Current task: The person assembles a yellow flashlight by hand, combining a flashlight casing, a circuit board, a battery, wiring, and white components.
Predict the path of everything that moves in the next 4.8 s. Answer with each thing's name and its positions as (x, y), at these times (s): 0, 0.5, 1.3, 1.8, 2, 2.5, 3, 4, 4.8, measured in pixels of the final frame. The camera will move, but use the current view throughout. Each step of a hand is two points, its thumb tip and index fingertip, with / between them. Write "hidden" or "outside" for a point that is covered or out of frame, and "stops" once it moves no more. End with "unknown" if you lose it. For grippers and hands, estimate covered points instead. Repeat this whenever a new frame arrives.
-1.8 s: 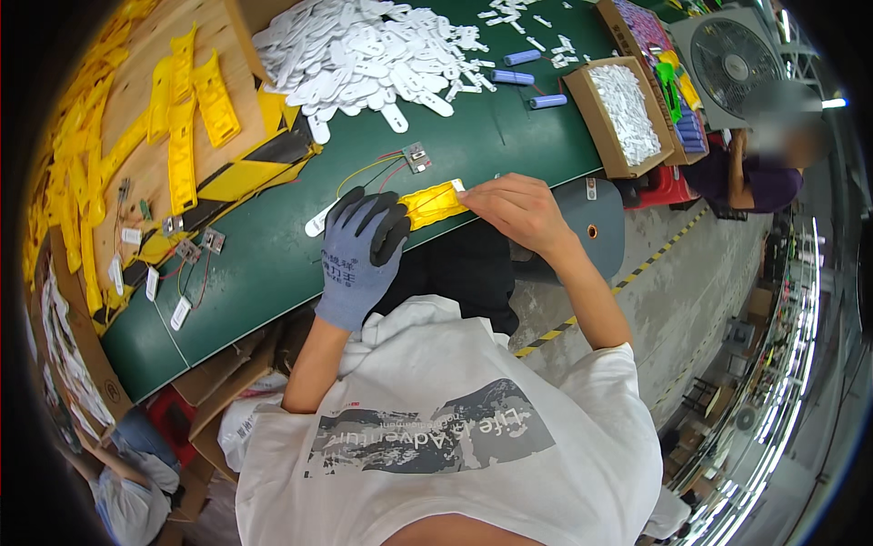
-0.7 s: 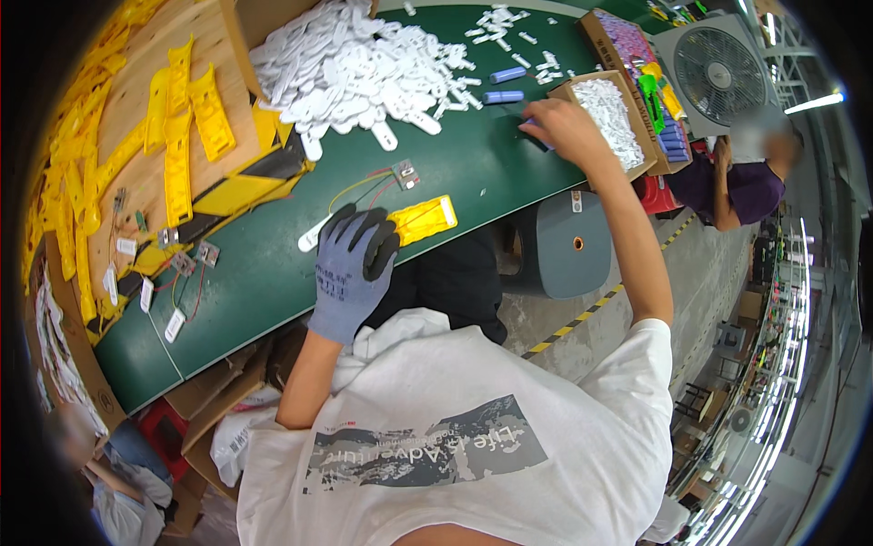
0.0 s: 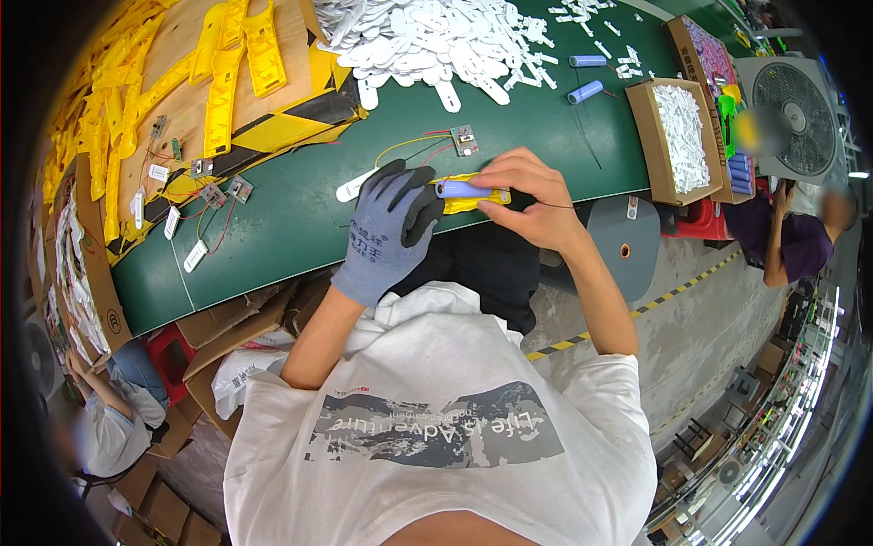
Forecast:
yellow flashlight casing: (447, 198) (448, 197) (379, 192) (405, 195) (412, 191) (419, 194) (417, 197) (420, 193) (432, 158)
blue cylindrical battery: (465, 190) (467, 196) (393, 229) (403, 227) (408, 218) (415, 234) (414, 237) hidden hidden
small white plastic piece: hidden hidden hidden hidden (484, 117) (443, 190) (434, 170) (438, 171) hidden
left hand: (429, 214)/(434, 190) (426, 213)/(434, 184) (399, 191)/(360, 139) (412, 174)/(404, 147) (405, 163)/(410, 143) (420, 169)/(419, 157) (417, 169)/(416, 156) (422, 181)/(422, 164) (434, 145)/(432, 119)
right hand: (488, 204)/(477, 181) (478, 211)/(469, 194) (458, 253)/(450, 234) (481, 91)/(490, 80) (470, 123)/(467, 111) (449, 181)/(450, 177) (424, 191)/(434, 150) (436, 189)/(437, 160) (470, 179)/(465, 128)

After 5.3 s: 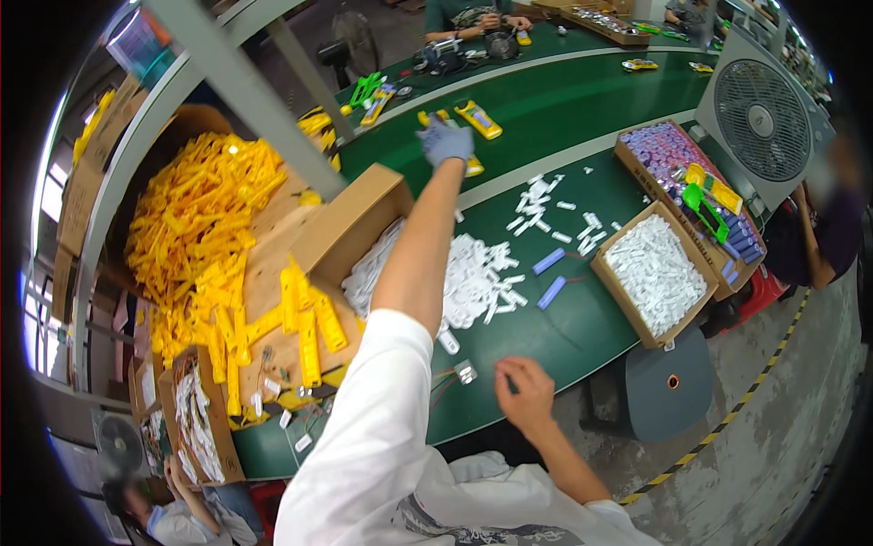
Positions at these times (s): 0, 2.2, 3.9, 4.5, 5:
yellow flashlight casing: (329, 322) (296, 334) (354, 395) (375, 382) (435, 401)
circuit board with wires and LED strip: (465, 371) (473, 368) (453, 455) (465, 462) (429, 380)
left hand: (464, 126)/(435, 115) (311, 330)/(305, 317) (377, 398)/(352, 381) (387, 385)/(372, 365) (414, 389)/(432, 366)
right hand: (502, 372)/(502, 366) (472, 383)/(469, 358) (443, 450)/(434, 417) (470, 465)/(466, 441) (429, 367)/(444, 373)

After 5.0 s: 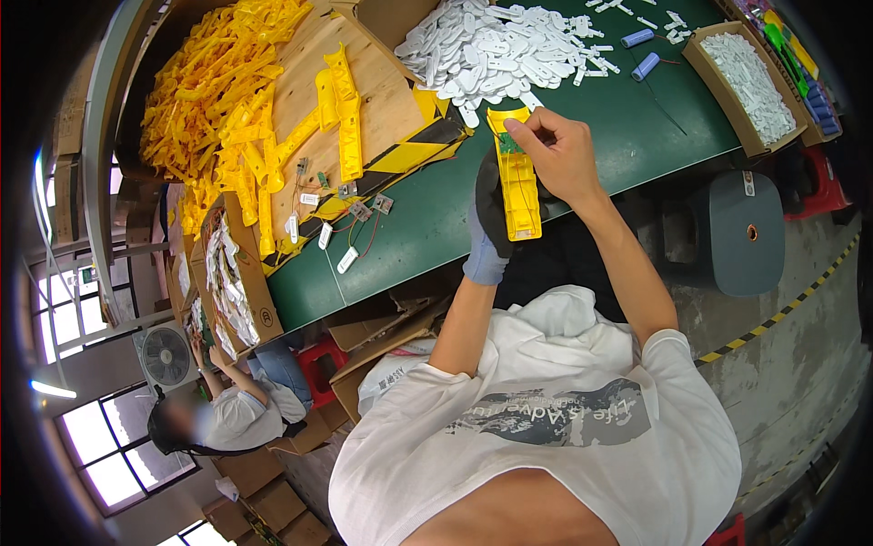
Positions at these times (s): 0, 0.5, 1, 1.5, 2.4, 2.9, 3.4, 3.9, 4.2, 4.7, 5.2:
circuit board with wires and LED strip: (510, 142) (517, 154) (523, 151) (526, 155) (521, 159) (521, 164) (482, 171) hidden hidden hidden hidden
blue cylindrical battery: (637, 38) (637, 38) (637, 38) (637, 38) (637, 38) (637, 38) (637, 38) (637, 38) (637, 38) (631, 42) (537, 143)
left hand: (488, 162)/(508, 139) (505, 172)/(513, 150) (510, 168)/(517, 149) (512, 172)/(515, 149) (510, 162)/(515, 158) (515, 169)/(517, 162) (447, 208)/(409, 204) (516, 189)/(515, 174) (498, 191)/(495, 180) (503, 188)/(500, 178) (508, 185)/(501, 173)
right hand: (509, 127)/(525, 142) (515, 134)/(530, 147) (521, 128)/(540, 148) (525, 132)/(545, 151) (531, 155)/(542, 165) (533, 159)/(543, 171) (541, 193)/(536, 147) (549, 200)/(531, 144) (548, 199)/(531, 153) (639, 44)/(627, 35) (546, 149)/(554, 135)

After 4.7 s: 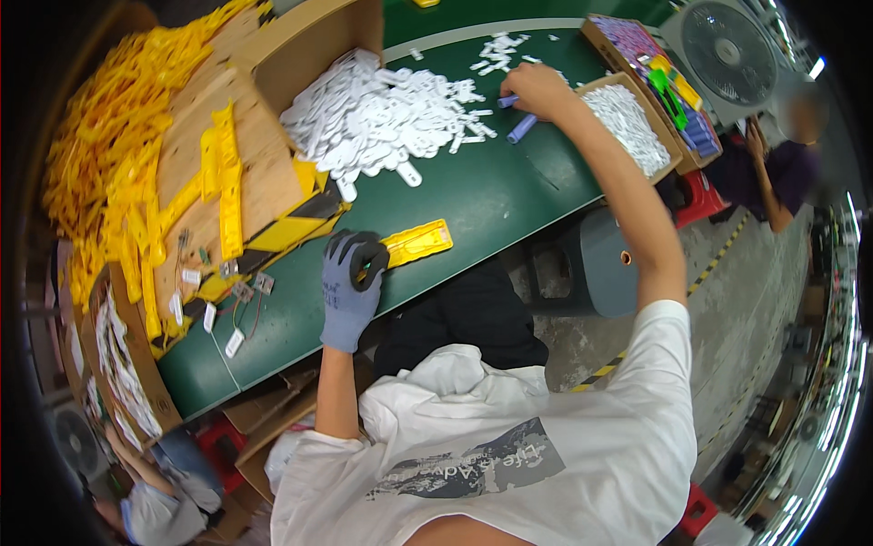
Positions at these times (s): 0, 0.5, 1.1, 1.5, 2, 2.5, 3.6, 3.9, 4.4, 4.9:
yellow flashlight casing: (400, 247) (400, 248) (398, 250) (391, 228) (372, 248) (380, 248) stops
circuit board with wires and LED strip: hidden hidden (372, 255) (376, 216) (364, 223) (375, 219) (382, 222) (377, 227) (376, 229) (379, 234)
blue cylindrical battery: (510, 100) (411, 214) (410, 245) (418, 234) (384, 273) (396, 277) hidden hidden hidden hidden
small white plastic piece: hidden hidden hidden hidden hidden (420, 181) (406, 216) (393, 219) (388, 223) (389, 229)
left hand: (379, 259)/(376, 249) (384, 256)/(377, 245) (379, 259)/(368, 238) (389, 280)/(335, 248) (377, 229)/(364, 207) (375, 226)/(375, 209) (383, 227)/(376, 211) (380, 228)/(372, 212) (379, 230)/(374, 220) (382, 240)/(374, 226)
right hand: (518, 102)/(507, 94) (422, 219)/(430, 205) (425, 253)/(404, 248) (423, 259)/(417, 214) (427, 191)/(437, 172) (425, 192)/(431, 175) (397, 232)/(396, 213) (395, 236)/(389, 210) (393, 236)/(386, 212) (393, 243)/(387, 218)

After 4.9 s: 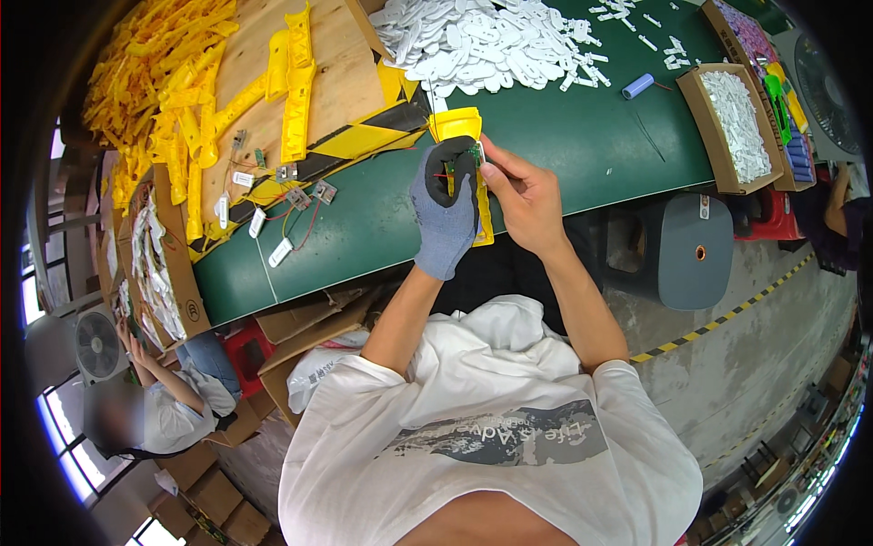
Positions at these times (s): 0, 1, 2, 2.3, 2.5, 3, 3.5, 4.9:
yellow flashlight casing: (468, 177) outside outside outside outside hidden hidden hidden
yellow flashlight casing: (296, 113) (296, 113) (296, 113) (296, 113) (296, 113) (208, 127) (209, 257) (422, 159)
circuit board with wires and LED strip: (325, 191) (325, 191) (325, 191) (325, 191) (325, 191) (325, 191) (467, 168) (513, 170)
left hand: (471, 163)/(464, 146) outside outside (663, 38)/(675, 24) (446, 90)/(431, 50) (245, 133)/(243, 127) (242, 245)/(213, 246) (471, 157)/(466, 129)
right hand: (483, 168)/(479, 140) (560, 156)/(577, 124) (547, 168)/(550, 167) (556, 154)/(558, 153) (557, 147)/(557, 144) (423, 183)/(417, 163) (470, 194)/(462, 158) (506, 157)/(514, 122)

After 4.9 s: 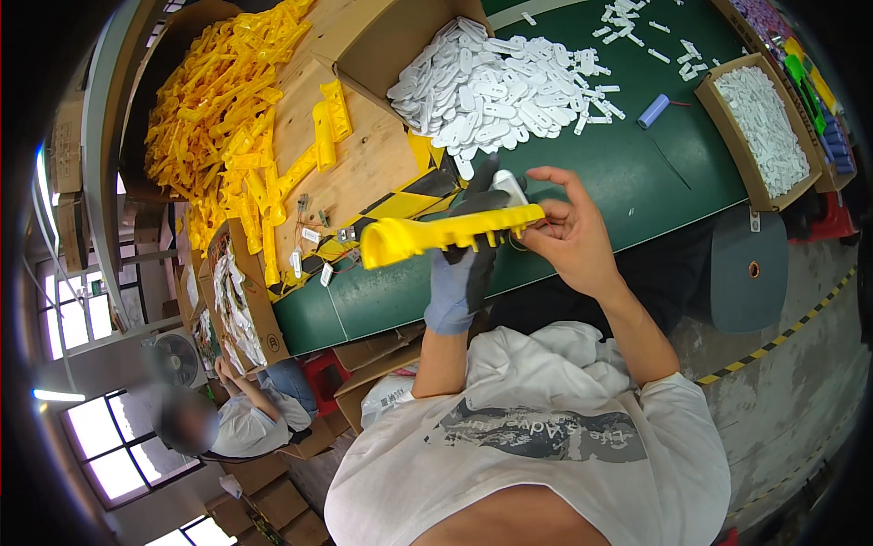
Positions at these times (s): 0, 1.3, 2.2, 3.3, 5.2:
yellow flashlight casing: (450, 229) (494, 203) (502, 214) (502, 223) (497, 228)
circuit board with wires and LED strip: (529, 232) (492, 167) (500, 190) (499, 197) (498, 210)
small white plastic piece: hidden hidden hidden (533, 204) (507, 207)
left hand: (491, 225)/(487, 196) (491, 216)/(496, 172) (487, 191)/(501, 189) (503, 201)/(498, 189) (500, 215)/(497, 201)
right hand: (521, 221)/(527, 185) (488, 154)/(503, 160) (508, 149)/(525, 147) (530, 206)/(526, 200) (514, 219)/(511, 184)

